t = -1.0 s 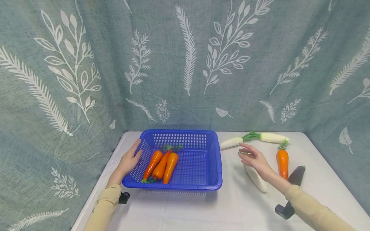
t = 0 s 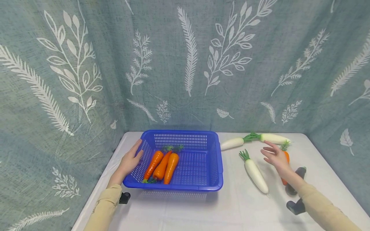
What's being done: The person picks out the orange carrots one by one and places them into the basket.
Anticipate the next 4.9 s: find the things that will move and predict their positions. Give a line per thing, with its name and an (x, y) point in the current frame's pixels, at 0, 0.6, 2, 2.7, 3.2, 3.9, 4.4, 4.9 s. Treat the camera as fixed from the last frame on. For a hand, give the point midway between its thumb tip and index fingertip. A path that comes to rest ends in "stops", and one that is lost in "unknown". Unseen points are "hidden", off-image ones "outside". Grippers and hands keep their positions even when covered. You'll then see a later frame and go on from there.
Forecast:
orange carrot with green top: (285, 166) (285, 166) (279, 166) (279, 165) (279, 165) (278, 161) (278, 156) (275, 153)
right hand: (253, 144) (269, 144) (272, 154) (271, 155) (272, 155) (274, 152) (274, 147) (270, 145)

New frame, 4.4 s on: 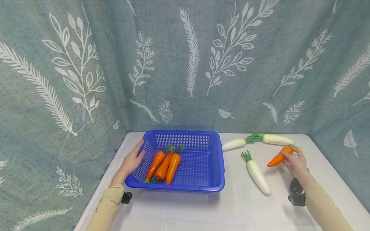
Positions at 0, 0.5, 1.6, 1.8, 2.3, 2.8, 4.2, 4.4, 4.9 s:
orange carrot with green top: (280, 157) (277, 154) (259, 153) (256, 153) (246, 154) (235, 154) (203, 157) (198, 158) (191, 159)
right hand: (276, 148) (272, 145) (254, 142) (250, 142) (241, 143) (230, 143) (200, 145) (196, 146) (189, 147)

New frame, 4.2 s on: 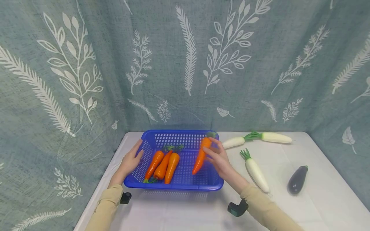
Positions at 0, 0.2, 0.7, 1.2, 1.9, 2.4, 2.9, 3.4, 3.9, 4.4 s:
orange carrot with green top: (202, 155) (197, 157) (190, 158) (186, 163) (184, 167) (183, 168) (183, 168) (178, 169) stops
right hand: (199, 143) (194, 144) (187, 146) (181, 151) (178, 155) (176, 159) (176, 159) (174, 162) (173, 161) (177, 155)

